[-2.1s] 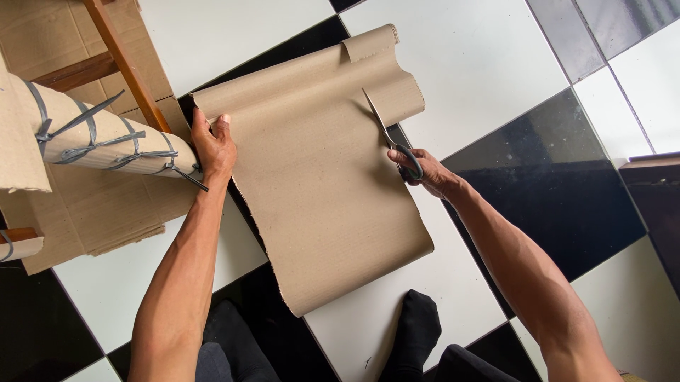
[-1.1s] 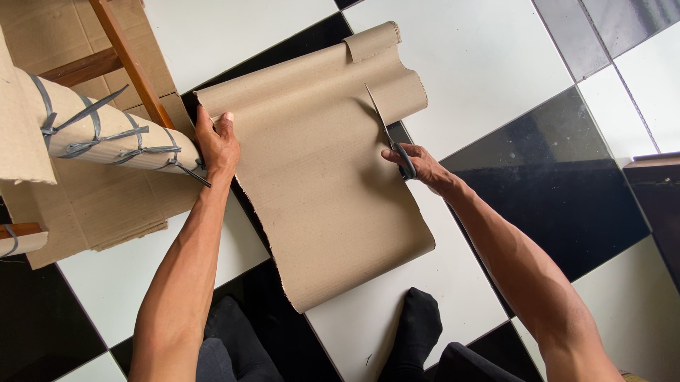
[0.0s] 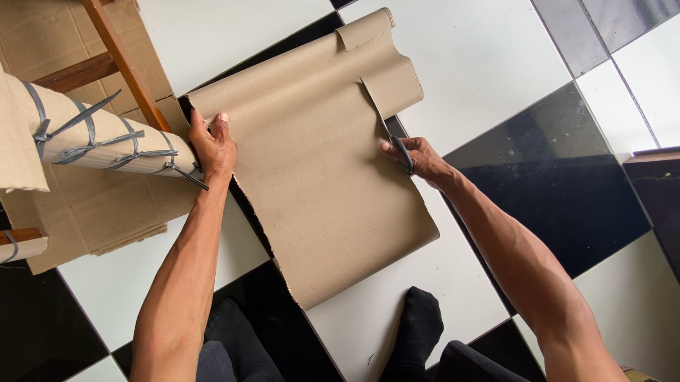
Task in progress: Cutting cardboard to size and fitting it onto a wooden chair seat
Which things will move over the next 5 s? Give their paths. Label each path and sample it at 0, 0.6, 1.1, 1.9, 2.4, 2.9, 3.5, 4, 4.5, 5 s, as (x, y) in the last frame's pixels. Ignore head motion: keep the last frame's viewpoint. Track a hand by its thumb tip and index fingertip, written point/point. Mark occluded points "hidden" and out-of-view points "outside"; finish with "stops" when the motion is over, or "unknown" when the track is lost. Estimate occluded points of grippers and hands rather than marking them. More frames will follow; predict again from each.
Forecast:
wide brown cardboard sheet: (317, 159) (322, 176) (334, 192) (329, 193) (328, 193) (328, 193) (330, 192) (329, 191) (336, 195) (334, 185)
scissors with dark handles: (391, 138) (402, 157) (413, 171) (406, 163) (405, 161) (404, 160) (408, 159) (404, 156) (419, 171) (442, 188)
left hand: (221, 119)/(213, 110) (234, 124)/(228, 121) (253, 125)/(245, 141) (244, 134)/(241, 140) (243, 133)/(240, 138) (244, 137)/(242, 142) (245, 137)/(244, 141) (245, 134)/(242, 140) (251, 119)/(244, 133) (244, 131)/(235, 99)
right hand: (376, 147)/(393, 164) (399, 169)/(410, 188) (411, 184)/(418, 197) (403, 171)/(409, 187) (399, 171)/(407, 187) (398, 169)/(408, 186) (400, 167)/(406, 185) (397, 165)/(404, 180) (419, 181)/(422, 205) (448, 204)/(449, 219)

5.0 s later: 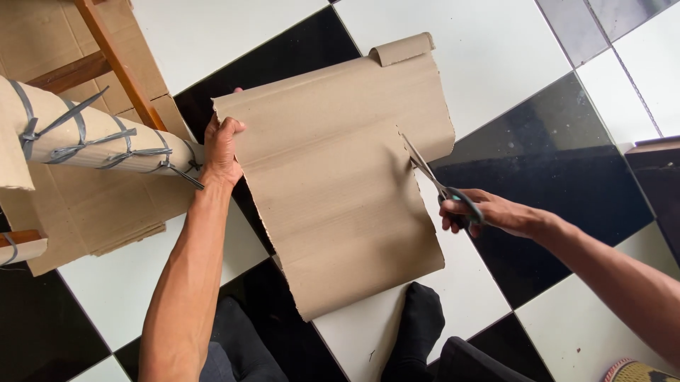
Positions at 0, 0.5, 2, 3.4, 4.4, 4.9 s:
scissors with dark handles: (439, 188) (411, 161) (404, 157) (405, 141) (397, 143) (396, 141)
left hand: (243, 126)/(234, 94) (245, 133)/(231, 100) (244, 123)/(230, 112) (245, 125)/(231, 117) (250, 129)/(233, 120) (256, 132)/(241, 122)
right hand: (445, 203)/(445, 218) (413, 171)/(409, 188) (393, 168)/(401, 181) (394, 151)/(404, 169) (391, 147)/(396, 169) (390, 146)/(395, 168)

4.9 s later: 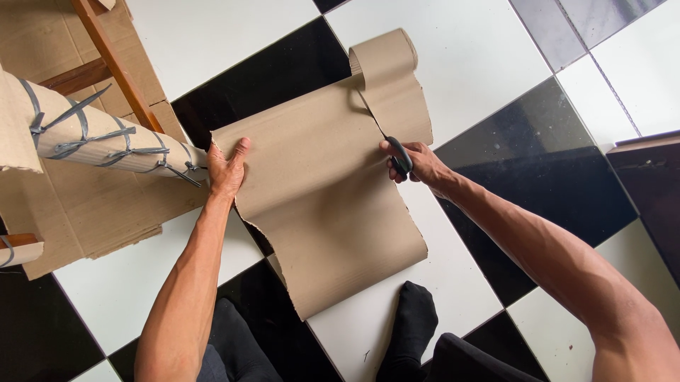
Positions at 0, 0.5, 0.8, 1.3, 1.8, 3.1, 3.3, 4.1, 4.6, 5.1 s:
wide brown cardboard sheet: (323, 193) (325, 191) (326, 189) (328, 188) (325, 189) (312, 207) (314, 210) (315, 209) (320, 213) (322, 221)
scissors with dark handles: (388, 140) (386, 139) (385, 139) (387, 134) (382, 133) (366, 151) (369, 158) (370, 158) (360, 124) (465, 119)
left hand: (248, 136)/(233, 127) (254, 142)/(240, 132) (254, 144)/(241, 135) (257, 146)/(246, 137) (256, 152)/(246, 143) (300, 108)/(283, 95) (325, 109)/(316, 116) (333, 124)/(328, 127) (337, 144)/(333, 141) (328, 108)/(319, 115)
right hand: (382, 145)/(387, 166) (380, 142)/(385, 163) (376, 143)/(386, 164) (379, 138)/(387, 157) (376, 137)/(382, 156) (361, 160)/(375, 175) (365, 169)/(378, 183) (364, 169)/(377, 180) (357, 143)/(370, 155) (461, 143)/(480, 140)

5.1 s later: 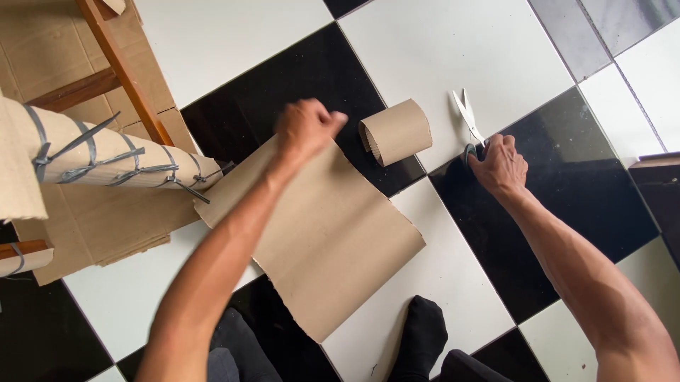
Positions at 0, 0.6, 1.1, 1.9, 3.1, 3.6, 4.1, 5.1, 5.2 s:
scissors with dark handles: (474, 133) (453, 175) stops
narrow corrugated cardboard strip: (396, 133) (395, 109) (375, 75) (381, 162) hidden outside (68, 333) outside outside
left hand: (337, 120)/(327, 126) (373, 99)/(375, 105) (331, 81)/(349, 80) (392, 166)/(374, 152) unknown
right hand: (469, 156)/(489, 155) (462, 167)/(475, 165) (392, 92)/(408, 84) (406, 166)/(395, 132) unknown

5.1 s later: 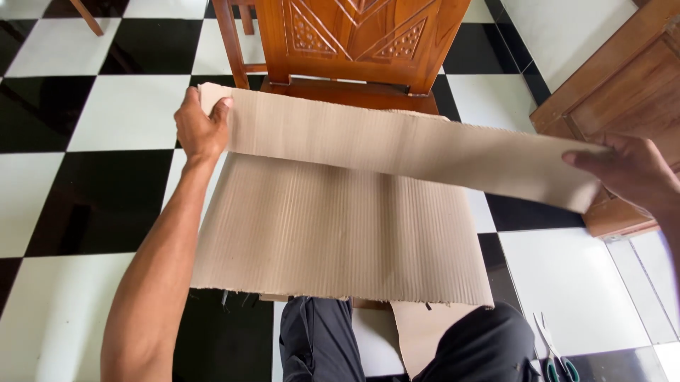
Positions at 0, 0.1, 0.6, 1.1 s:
narrow corrugated cardboard strip: (398, 144) (391, 129) (341, 113) (337, 113)
right hand: (571, 162)/(584, 158) (557, 135)/(567, 132) (465, 119)/(464, 124) (450, 117)/(451, 125)

